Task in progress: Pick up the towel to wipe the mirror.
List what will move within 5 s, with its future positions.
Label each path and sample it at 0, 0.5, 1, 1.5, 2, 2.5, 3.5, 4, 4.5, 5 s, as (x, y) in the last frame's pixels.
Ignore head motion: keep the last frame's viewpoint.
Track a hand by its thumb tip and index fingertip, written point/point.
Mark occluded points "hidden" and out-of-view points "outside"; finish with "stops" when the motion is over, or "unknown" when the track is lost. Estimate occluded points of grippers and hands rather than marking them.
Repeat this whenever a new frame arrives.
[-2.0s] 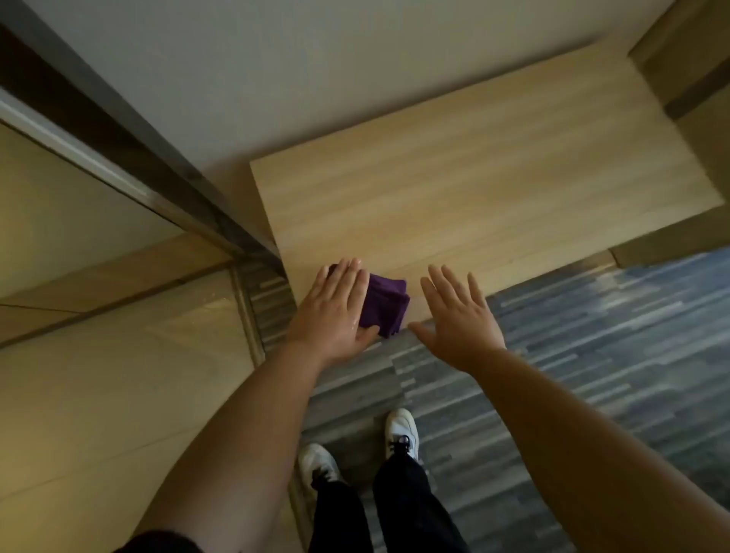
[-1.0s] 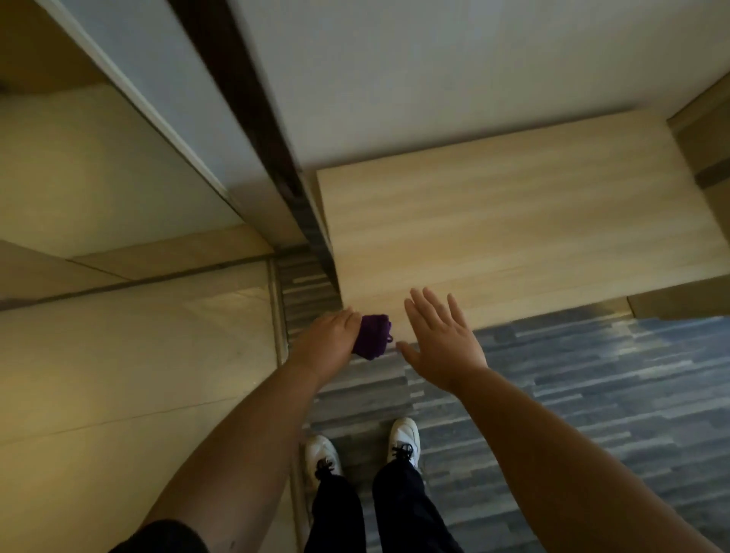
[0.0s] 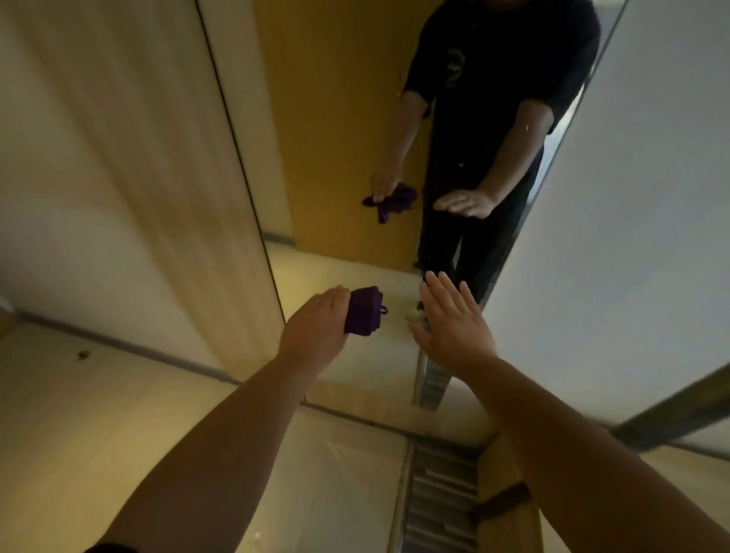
purple towel: (359, 311) (306, 23) outside outside outside outside outside outside (346, 49) outside
left hand: (342, 329)/(343, 296) (290, 68)/outside outside outside unknown
right hand: (409, 319)/(421, 276) (357, 7)/outside outside outside outside outside outside outside outside outside

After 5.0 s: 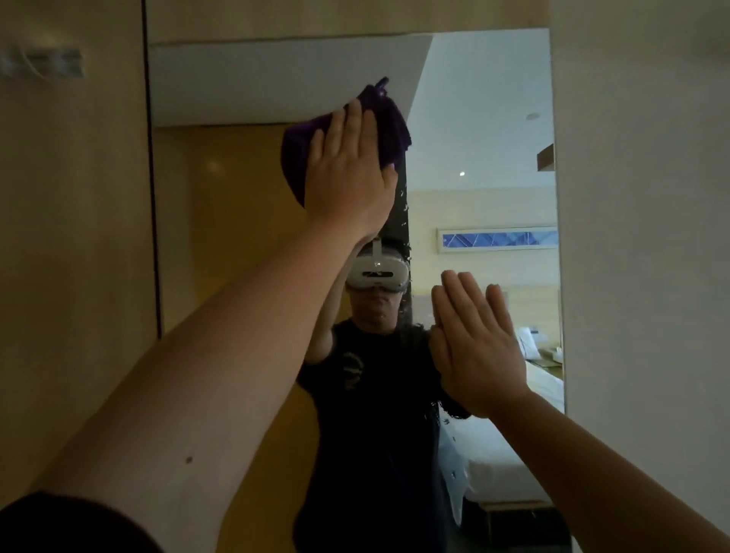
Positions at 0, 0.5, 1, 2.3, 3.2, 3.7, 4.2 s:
purple towel: (347, 146) (402, 407) (399, 350) (468, 430) (528, 416) outside outside
left hand: (386, 158)/(366, 113) (433, 439)/(426, 383) (435, 376)/(420, 318) (511, 468)/(492, 402) (566, 446)/(555, 390) outside outside
right hand: (436, 325)/(439, 283) (479, 331)/(497, 288) (514, 353)/(529, 306) (603, 334)/(621, 294) (575, 321)/(593, 281) (613, 419)/(623, 376) (541, 512)/(545, 461)

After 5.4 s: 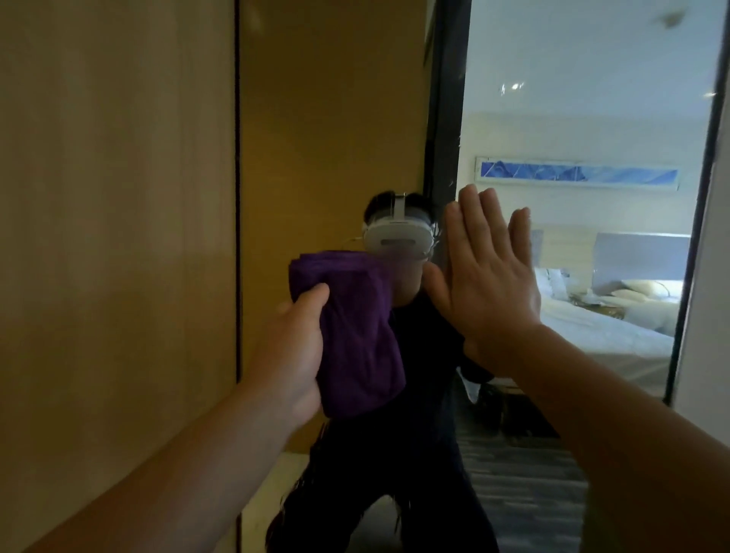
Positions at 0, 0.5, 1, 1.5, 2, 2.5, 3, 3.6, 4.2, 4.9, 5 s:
purple towel: (348, 334) (313, 83) (290, 287) (287, 515) (307, 190) (360, 387) (354, 462) (431, 151) (404, 479) outside outside
left hand: (333, 282)/(351, 284) (345, 115)/(346, 60) (326, 323)/(321, 271) (310, 546)/(313, 500) (336, 180)/(324, 140) (389, 426)/(393, 370) (377, 501)/(390, 444) (480, 182)/(472, 125) (427, 524)/(445, 472) (527, 3)/outside (547, 11)/outside
right hand: (429, 257)/(460, 200) (429, 256)/(460, 202) (431, 257)/(463, 198) (422, 275)/(457, 219) (445, 271)/(460, 223) (476, 276)/(490, 228) (473, 295)/(487, 248) (518, 297)/(533, 253) (554, 332)/(565, 287) (571, 231)/(589, 187) (576, 228)/(587, 186)

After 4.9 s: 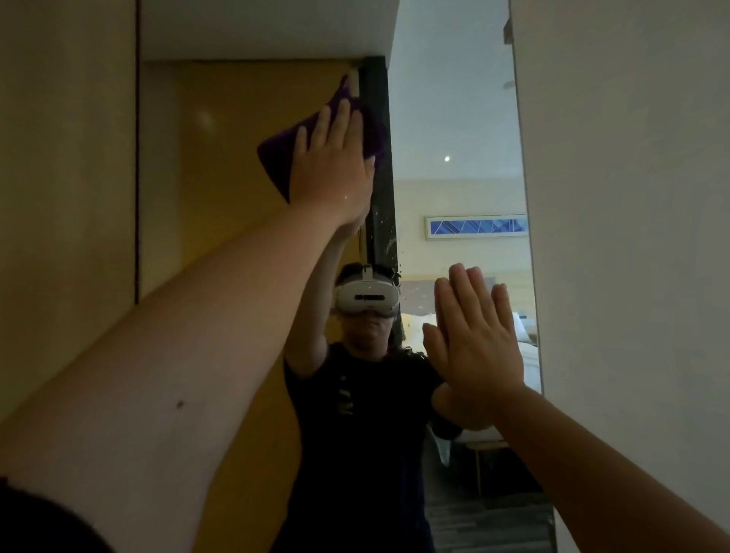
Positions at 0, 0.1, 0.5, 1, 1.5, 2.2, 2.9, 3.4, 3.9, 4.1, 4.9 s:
purple towel: (322, 145) (338, 144) (364, 388) outside (386, 194) outside (425, 274) (495, 476) outside outside outside
left hand: (367, 152)/(353, 114) (383, 157)/(373, 116) (404, 423)/(403, 368) outside/(408, 543) (430, 208)/(416, 164) outside (473, 288)/(459, 240) (526, 515)/(531, 457) outside outside outside
right hand: (431, 320)/(446, 279) (434, 317)/(444, 278) (455, 365)/(463, 327) (464, 429)/(469, 383) (472, 431)/(481, 388) (485, 431)/(486, 390) (538, 359)/(544, 320) (548, 364)/(552, 327) (551, 378)/(554, 340) (556, 377)/(555, 339) outside

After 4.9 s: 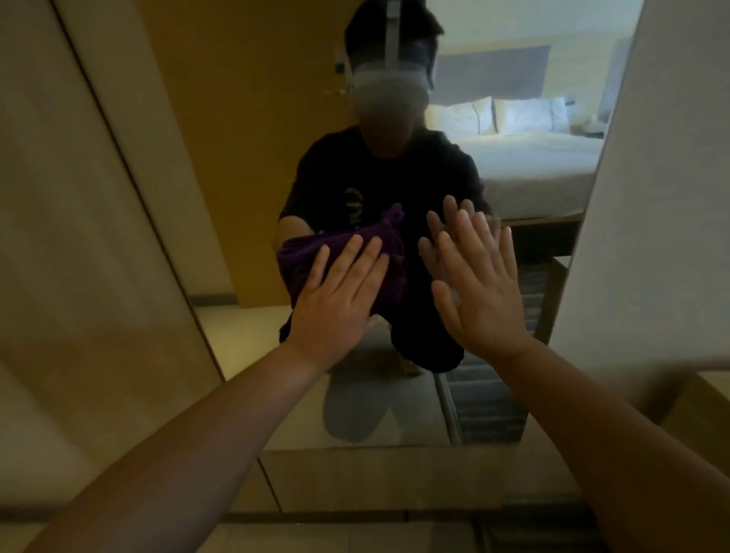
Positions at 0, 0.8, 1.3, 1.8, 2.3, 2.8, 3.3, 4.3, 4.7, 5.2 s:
purple towel: (343, 268) (232, 277) (285, 426) (279, 375) (336, 346) (337, 435) (336, 228) (409, 365) (474, 264) (462, 419)
left hand: (369, 289)/(378, 250) (273, 293)/(261, 257) (298, 443)/(311, 417) (302, 389)/(302, 357) (357, 367)/(364, 335) (341, 453)/(362, 424) (375, 255)/(375, 200) (431, 389)/(446, 353) (510, 286)/(523, 243) (465, 441)/(495, 418)
right hand: (434, 272)/(440, 227) (320, 296)/(316, 258) (327, 291)/(318, 255) (328, 291)/(319, 256) (396, 321)/(401, 286) (400, 319)/(405, 284) (447, 325)/(451, 287) (522, 370)/(528, 335) (584, 317)/(607, 282) (563, 310)/(586, 278)

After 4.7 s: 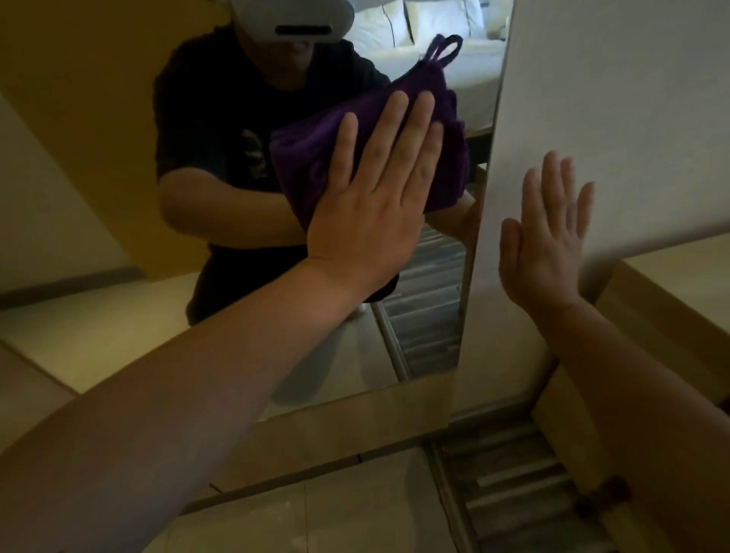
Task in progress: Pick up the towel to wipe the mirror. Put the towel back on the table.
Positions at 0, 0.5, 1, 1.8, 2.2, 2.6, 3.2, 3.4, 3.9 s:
purple towel: (371, 154) (397, 355) (366, 385) (240, 398) (270, 460) (199, 413) hidden hidden outside
left hand: (423, 179)/(433, 109) (403, 377)/(430, 347) (384, 416)/(406, 384) (238, 429)/(275, 392) (272, 424)/(285, 402) (252, 362)/(312, 362) unknown
right hand: (516, 211)/(541, 162) (492, 210)/(515, 165) (487, 214)/(507, 167) (482, 237)/(502, 188) (379, 315)/(384, 274) (225, 366)/(233, 296) unknown

